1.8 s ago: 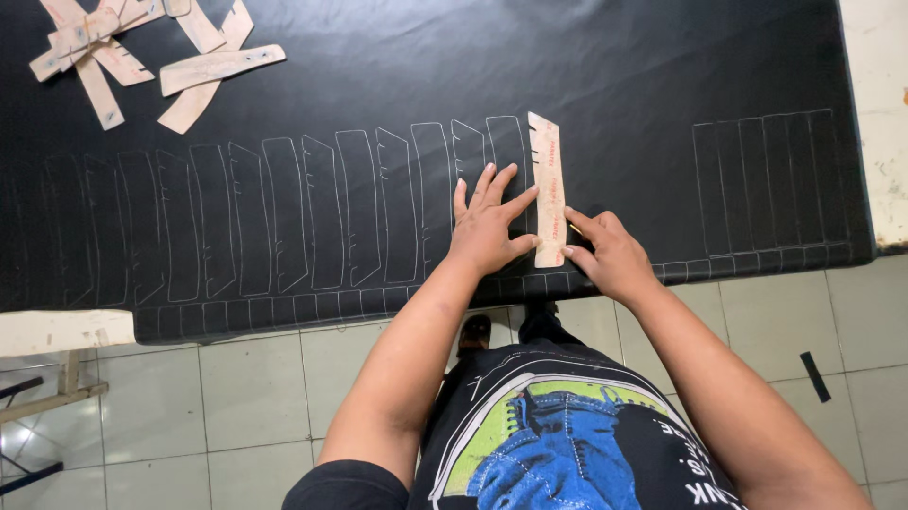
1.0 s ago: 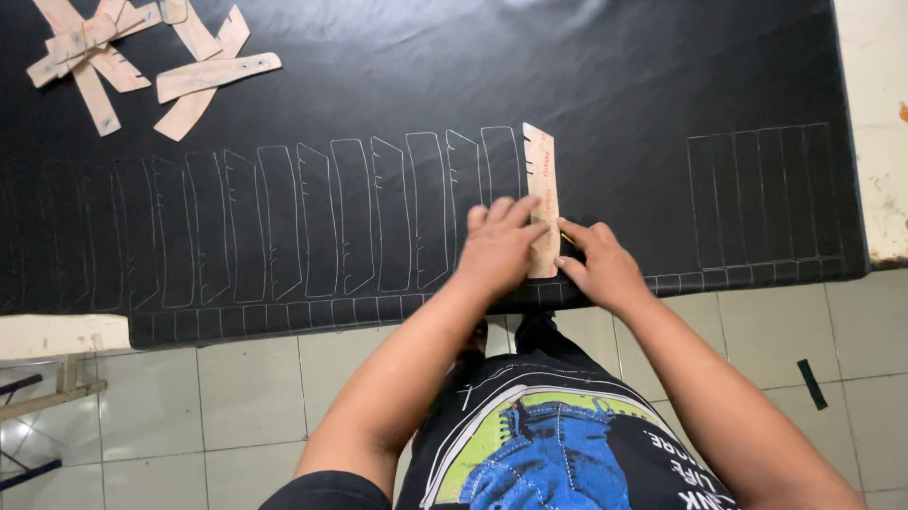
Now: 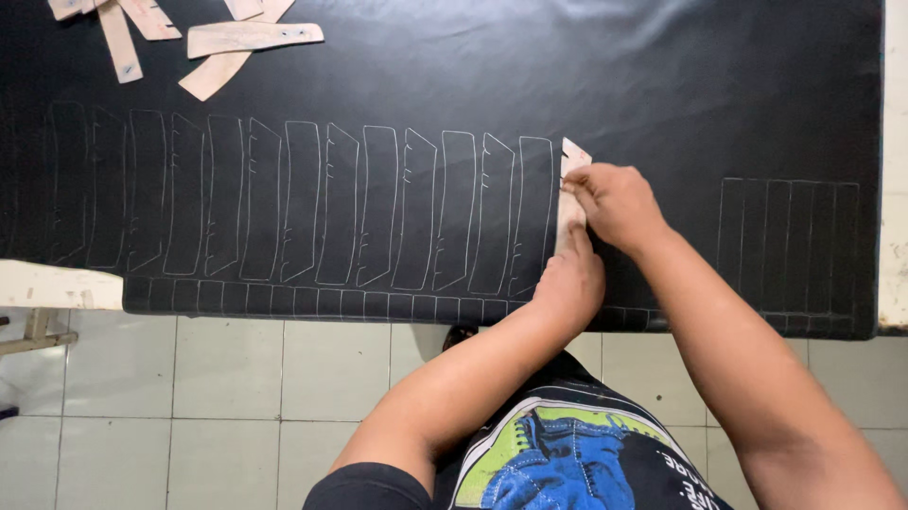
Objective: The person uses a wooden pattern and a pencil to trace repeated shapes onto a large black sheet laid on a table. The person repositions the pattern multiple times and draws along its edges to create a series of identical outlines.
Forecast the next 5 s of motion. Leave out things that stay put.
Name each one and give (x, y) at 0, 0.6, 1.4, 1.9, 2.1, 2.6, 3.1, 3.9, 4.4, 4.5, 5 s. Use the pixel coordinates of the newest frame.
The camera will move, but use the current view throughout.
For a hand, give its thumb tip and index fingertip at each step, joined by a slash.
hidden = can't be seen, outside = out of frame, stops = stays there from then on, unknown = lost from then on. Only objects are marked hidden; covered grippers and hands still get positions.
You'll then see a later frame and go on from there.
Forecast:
notched wooden pattern: (573, 214) (573, 214) (573, 214) (573, 214) (573, 214) (573, 214) (573, 214) (573, 214) (581, 228) (587, 227) (641, 246)
small thin pencil: (569, 181) (577, 166) (577, 149) (603, 152) (614, 164) (599, 296) (590, 315) (567, 268) (631, 280) (634, 280) (690, 285)
left hand: (594, 260)/(573, 231) (592, 263)/(586, 263) (590, 268)/(585, 265) (589, 266)/(591, 236) (577, 271)/(585, 250) (577, 270)/(586, 230) (565, 288)/(578, 230) (554, 237)/(565, 232) (586, 270)/(569, 254) (594, 268)/(577, 255) (635, 250)/(657, 212)
right hand: (569, 185)/(567, 179) (574, 169)/(575, 168) (575, 148)/(575, 146) (601, 149)/(602, 145) (612, 160)/(615, 157) (605, 301)/(604, 293) (593, 322)/(594, 314) (566, 274)/(566, 267) (620, 284)/(602, 284) (626, 290)/(606, 286) (672, 300)/(665, 296)

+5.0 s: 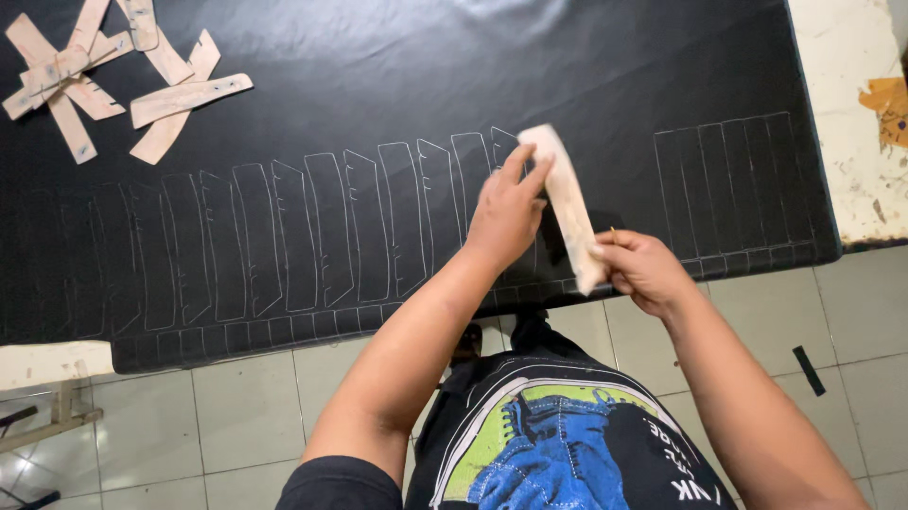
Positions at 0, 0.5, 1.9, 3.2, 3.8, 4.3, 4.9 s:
notched wooden pattern: (566, 207) (561, 196) (563, 192) stops
small thin pencil: (611, 232) (598, 232) (598, 235) (561, 178) (542, 137) (538, 83) (578, 116)
left hand: (541, 207)/(549, 165) (556, 256)/(554, 185) (559, 251)/(558, 182) (579, 247)/(561, 205) (573, 230)/(564, 210) (575, 203)/(567, 191) (560, 219)/(569, 186)
right hand: (597, 251)/(591, 249) (582, 238)/(585, 226) (582, 254)/(586, 220) (562, 175)/(560, 174) (535, 141)/(540, 139) (536, 80)/(535, 79) (577, 113)/(578, 113)

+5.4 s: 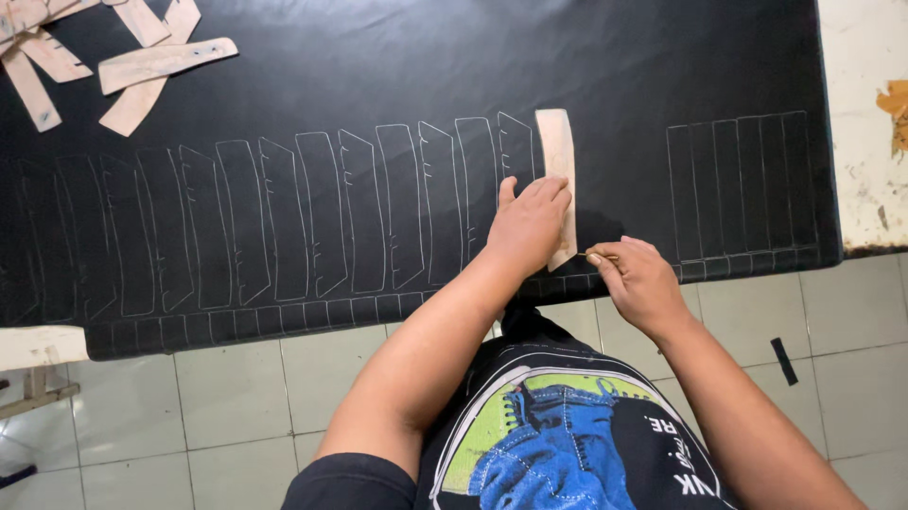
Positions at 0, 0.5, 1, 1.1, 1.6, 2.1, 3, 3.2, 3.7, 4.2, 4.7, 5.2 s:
notched wooden pattern: (560, 187) (560, 187) (560, 187) (560, 187) (560, 187) (560, 187) (559, 190) (570, 188) (602, 191) stops
small thin pencil: (589, 256) (564, 282) (560, 283) (559, 279) (562, 254) (561, 229) (614, 230) (619, 235) (661, 230) (647, 238) stops
left hand: (556, 237)/(568, 193) (554, 250)/(561, 212) (545, 231)/(562, 208) (544, 230)/(562, 208) (542, 220)/(559, 213) (545, 211)/(559, 207) (563, 223)/(551, 207) (581, 228)/(565, 212) (596, 217)/(607, 160) (604, 243)/(603, 177) stops
right hand: (594, 257)/(592, 252) (564, 288)/(562, 279) (561, 288)/(559, 281) (560, 284)/(558, 277) (561, 259)/(562, 254) (563, 235)/(562, 228) (604, 236)/(590, 241) (612, 245)/(594, 245) (635, 243)/(630, 240) (628, 239)/(634, 225) stops

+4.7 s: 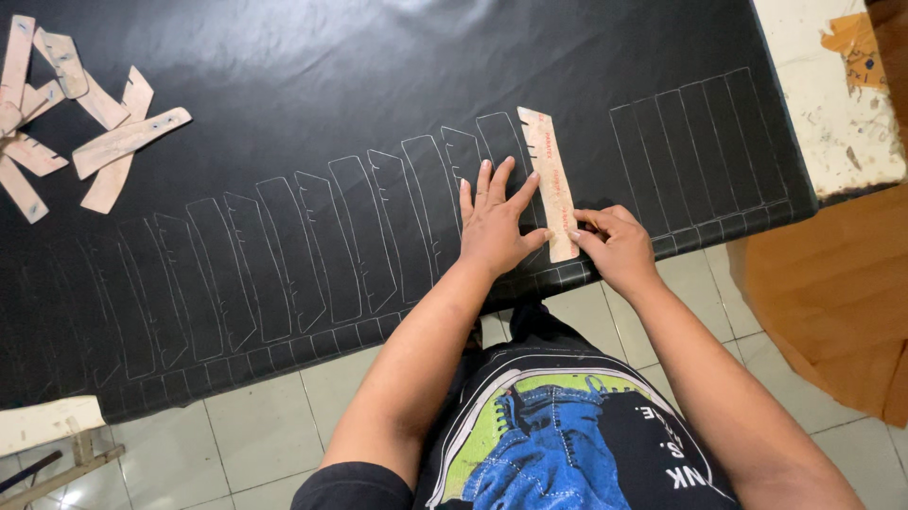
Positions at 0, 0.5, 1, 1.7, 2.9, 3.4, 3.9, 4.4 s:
small thin pencil: (594, 229) (592, 228) (593, 227) (592, 227) (541, 193) (535, 135) (534, 116) (523, 92)
left hand: (547, 239)/(536, 176) (546, 239)/(536, 176) (548, 237)/(537, 176) (547, 236)/(536, 174) (567, 248)/(561, 242) (562, 218)/(556, 202) (555, 218)/(553, 208) (553, 213)/(552, 200)
right hand: (574, 235)/(576, 215) (574, 235)/(575, 215) (575, 234)/(576, 214) (575, 233)/(575, 212) (535, 195)/(542, 196) (533, 136)/(535, 134) (523, 119)/(530, 117) (519, 89)/(523, 89)

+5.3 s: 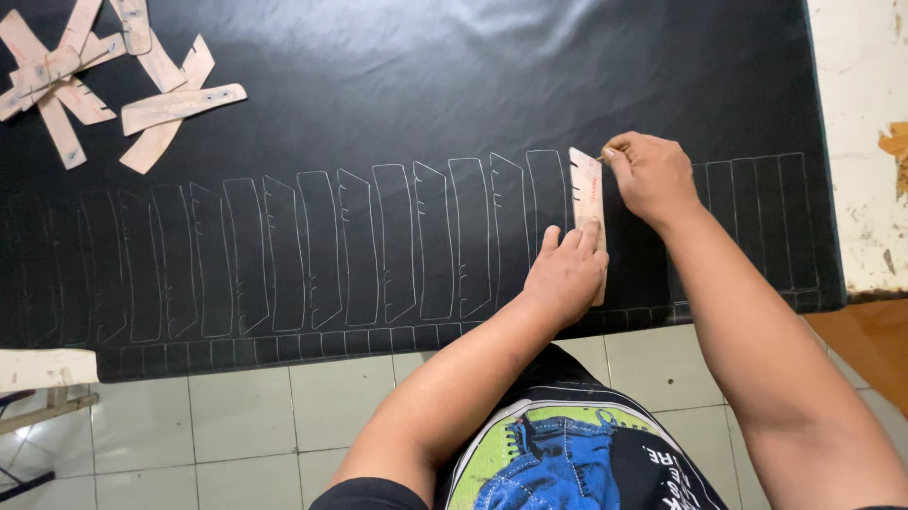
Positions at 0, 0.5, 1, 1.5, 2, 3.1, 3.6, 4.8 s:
notched wooden pattern: (590, 224) (590, 224) (590, 224) (590, 224) (590, 224) (667, 253) (624, 215) (634, 223)
small thin pencil: (607, 153) (622, 253) (619, 324) (598, 327) (604, 257) (726, 237) (691, 259) (697, 289)
left hand: (591, 277)/(596, 260) (593, 275)/(599, 258) (577, 289)/(590, 260) (570, 262)/(593, 260) (549, 275)/(582, 247) (566, 319)/(571, 279) (602, 293)/(600, 250) (644, 300)/(647, 244)
right hand: (606, 149)/(607, 148) (627, 258)/(628, 252) (620, 327)/(622, 321) (594, 330)/(593, 323) (593, 268)/(609, 255) (703, 248)/(722, 227) (675, 267)/(680, 243) (674, 295)/(675, 276)

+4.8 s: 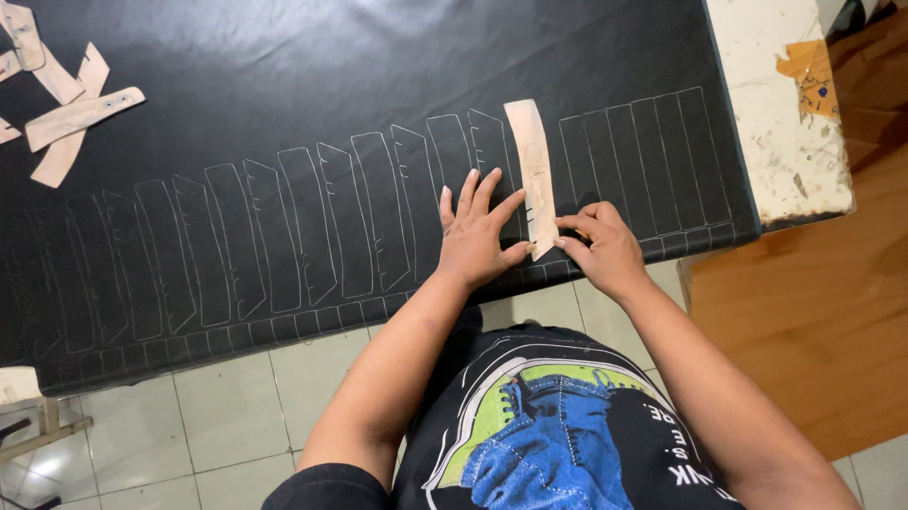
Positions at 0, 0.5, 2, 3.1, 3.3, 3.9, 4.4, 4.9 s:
small thin pencil: (580, 234) (576, 232) (515, 166) (485, 81) (484, 69) (519, 77) (555, 223) (541, 251)
left hand: (529, 251)/(522, 193) (527, 251)/(520, 193) (542, 242)/(530, 197) (532, 210)/(526, 194) (532, 207)/(527, 193) (533, 211)/(531, 203) (521, 220)/(529, 214) (516, 221)/(525, 209)
right hand: (559, 242)/(560, 223) (556, 243)/(556, 214) (511, 168)/(517, 170) (483, 78)/(482, 76) (481, 67)/(480, 65) (516, 74)/(518, 73) (556, 228)/(557, 222) (541, 255)/(541, 249)

